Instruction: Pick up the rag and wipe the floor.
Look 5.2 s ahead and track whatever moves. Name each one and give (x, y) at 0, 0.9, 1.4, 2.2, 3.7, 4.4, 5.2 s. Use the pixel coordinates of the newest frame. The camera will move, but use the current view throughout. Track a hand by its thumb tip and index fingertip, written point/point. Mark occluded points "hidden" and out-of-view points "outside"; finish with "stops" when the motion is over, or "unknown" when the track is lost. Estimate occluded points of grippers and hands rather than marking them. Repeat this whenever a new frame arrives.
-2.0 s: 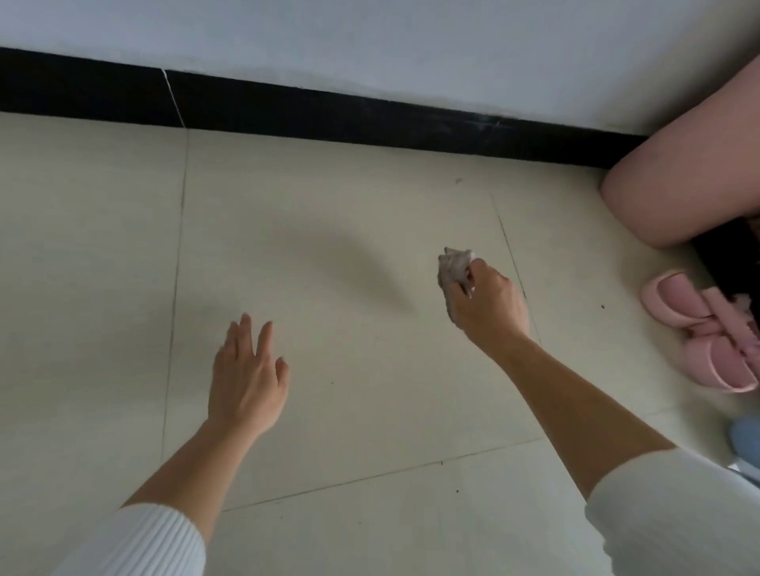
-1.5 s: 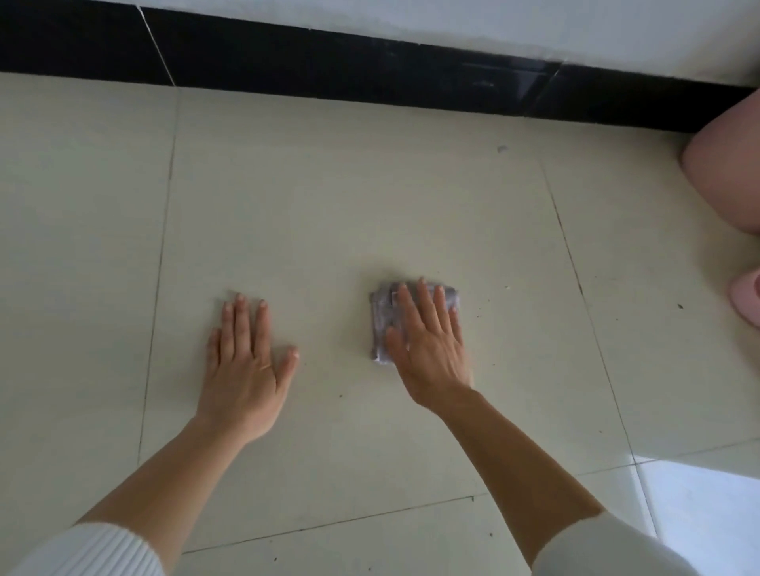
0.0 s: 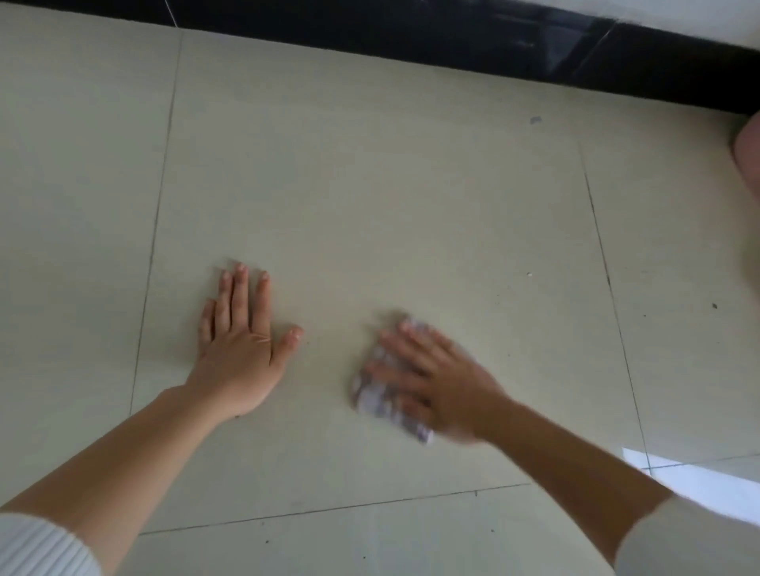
folded gray-purple rag: (406, 378) (482, 343) (432, 403) (279, 474) (389, 318) (235, 386) (157, 228)
left hand: (296, 327)/(259, 270) (295, 324)/(260, 271) (236, 328)/(212, 277) (213, 353)/(187, 293) (198, 368)/(151, 307) (124, 399)/(0, 357) (125, 393)/outside
right hand: (397, 394)/(373, 357) (456, 337)/(480, 301) (416, 398)/(422, 351) (255, 510)/(234, 461) (375, 325)/(372, 283) (222, 418)/(184, 391) (121, 238)/(111, 194)

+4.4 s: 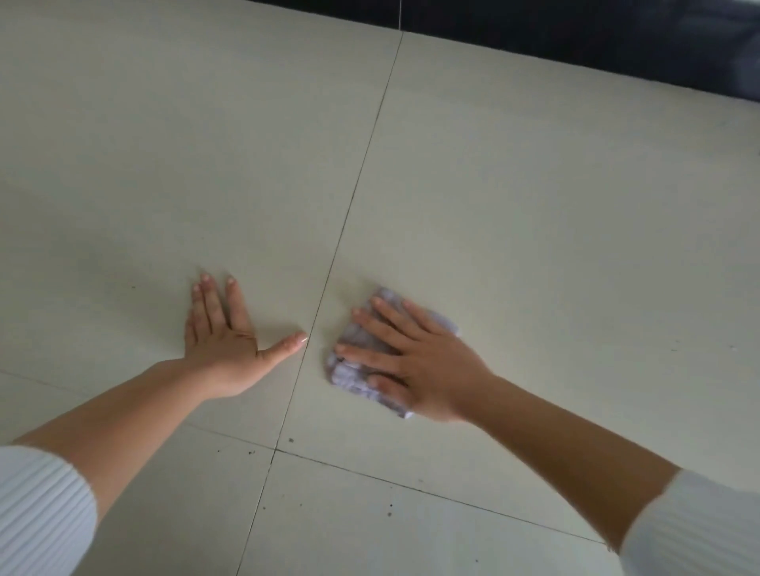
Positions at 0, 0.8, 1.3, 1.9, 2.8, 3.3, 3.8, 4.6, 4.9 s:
folded gray-purple rag: (387, 352) (351, 198) (479, 364) (250, 467) (243, 549) (460, 521) (360, 552) (217, 561) (331, 445)
left hand: (307, 334)/(228, 275) (306, 330)/(223, 272) (292, 329)/(226, 270) (287, 342)/(230, 276) (242, 377)/(233, 309) (204, 401)/(199, 332) (198, 414)/(186, 333) (195, 407)/(180, 327) (194, 407)/(178, 329)
right hand: (372, 376)/(345, 342) (324, 201)/(324, 163) (452, 355)/(480, 319) (231, 478)/(251, 417) (207, 575)/(221, 498) (431, 503)/(479, 472) (339, 569)/(359, 501) outside/(211, 520) (301, 433)/(335, 386)

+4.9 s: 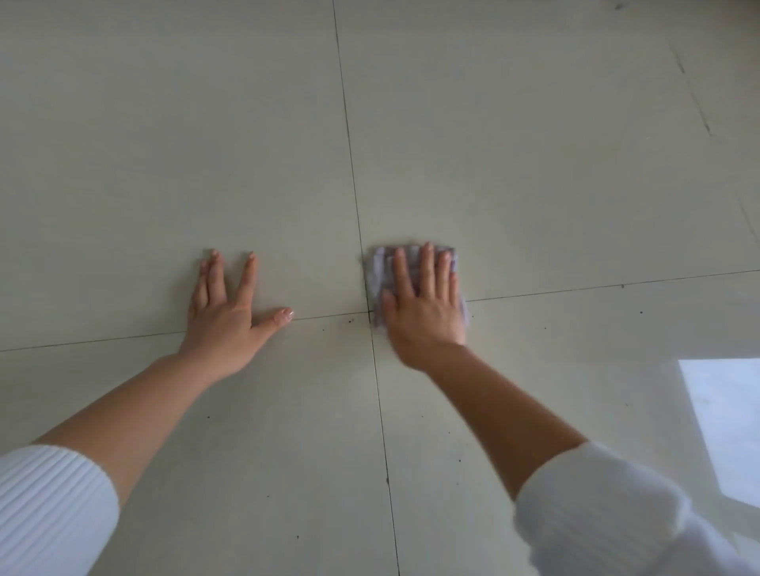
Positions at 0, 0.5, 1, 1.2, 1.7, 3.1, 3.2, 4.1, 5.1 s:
folded gray-purple rag: (414, 287) (391, 349) (371, 237) (323, 274) (434, 122) (287, 247) (297, 291) (279, 339) (317, 342)
left hand: (287, 306)/(247, 248) (240, 270)/(200, 231) (234, 266)/(185, 232) (233, 263)/(184, 230) (234, 256)/(178, 228) (234, 262)/(184, 225) (229, 266)/(188, 224) (79, 325)/(68, 276) (90, 323)/(71, 272)
right hand: (388, 287)/(400, 243) (382, 365)/(370, 326) (343, 243)/(350, 201) (306, 293)/(286, 254) (407, 121)/(431, 94) (275, 255)/(258, 219) (284, 304)/(269, 264) (268, 354)/(270, 307) (292, 347)/(316, 308)

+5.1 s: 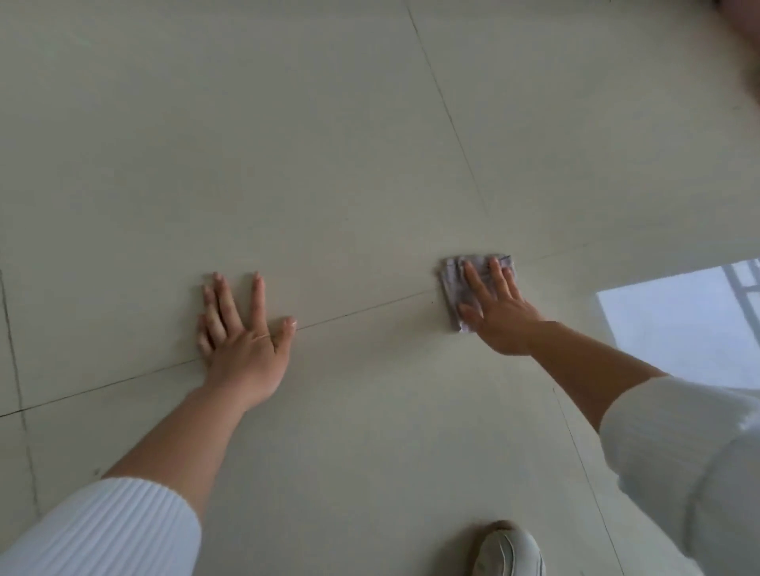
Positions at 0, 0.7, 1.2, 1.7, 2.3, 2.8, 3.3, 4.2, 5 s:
folded gray-purple rag: (479, 292) (378, 338) (492, 241) (332, 291) (400, 119) (310, 198) (337, 57) (381, 68) (298, 256)
left hand: (286, 315)/(251, 272) (281, 318)/(244, 274) (288, 320)/(253, 277) (269, 304)/(229, 267) (236, 214)/(167, 182) (247, 200)/(171, 185) (240, 200)/(171, 178) (237, 201)/(165, 180) (201, 253)/(168, 209)
right hand: (461, 300)/(461, 267) (385, 369)/(360, 340) (459, 239)/(480, 211) (333, 315)/(298, 293) (377, 128)/(383, 96) (305, 222)/(278, 196) (306, 61)/(318, 35) (354, 74)/(366, 49) (275, 278)/(263, 237)

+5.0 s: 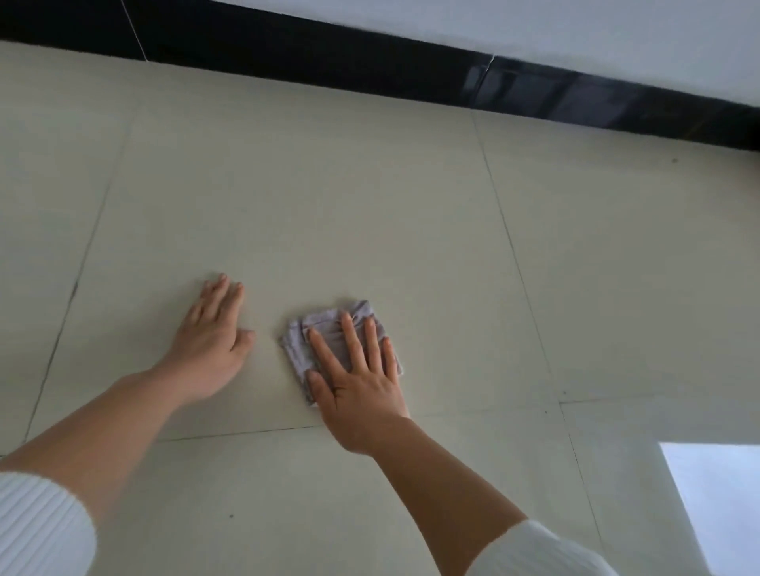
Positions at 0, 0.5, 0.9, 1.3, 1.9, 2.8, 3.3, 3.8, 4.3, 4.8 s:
folded gray-purple rag: (340, 353) (334, 389) (349, 321) (336, 445) (430, 474) (296, 337) (278, 360) (272, 236) (105, 420) (258, 171)
left hand: (249, 325)/(236, 278) (242, 361)/(233, 303) (214, 385)/(198, 317) (214, 385)/(207, 315) (209, 397)/(203, 338) (106, 427)/(49, 362) (16, 393)/outside (54, 331)/outside (48, 337)/outside (25, 316)/outside
right hand: (310, 370)/(312, 325) (320, 410)/(314, 359) (316, 328)/(332, 288) (321, 479)/(312, 427) (389, 469)/(420, 421) (256, 357)/(273, 304) (254, 389)/(264, 331) (229, 249)/(257, 212) (79, 451)/(90, 378) (221, 181)/(253, 155)

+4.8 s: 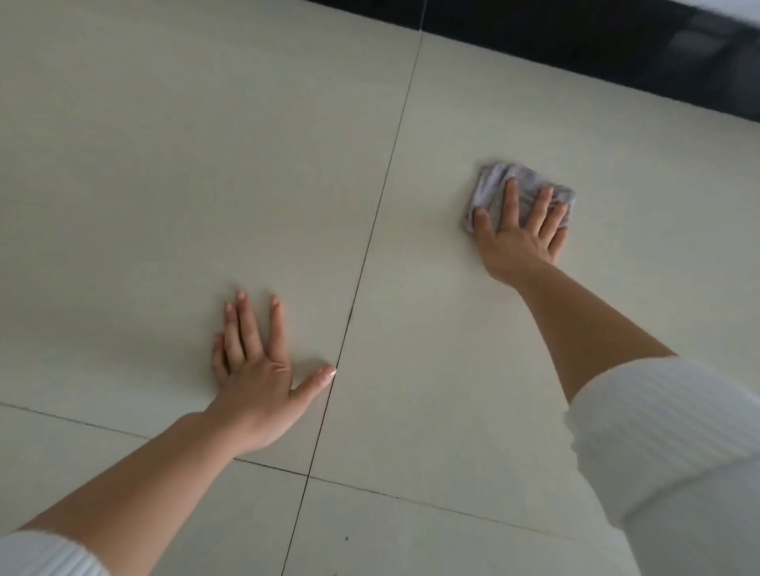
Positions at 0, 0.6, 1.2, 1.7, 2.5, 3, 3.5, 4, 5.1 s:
folded gray-purple rag: (519, 207) (377, 340) (410, 153) (365, 332) (279, 530) (388, 551) (290, 484) (173, 480) (122, 378)
left hand: (332, 366)/(263, 295) (326, 371)/(260, 299) (322, 364)/(257, 298) (327, 387)/(261, 295) (222, 410)/(239, 356) (217, 425)/(236, 371) (156, 414)/(99, 329) (123, 384)/(85, 323) (96, 308)/(37, 246)
right hand: (477, 212)/(512, 182) (368, 372)/(357, 328) (375, 164)/(391, 127) (354, 358)/(351, 307) (258, 559)/(256, 496) (344, 546)/(391, 504) (270, 519)/(280, 449) (136, 522)/(146, 453) (73, 400)/(120, 343)

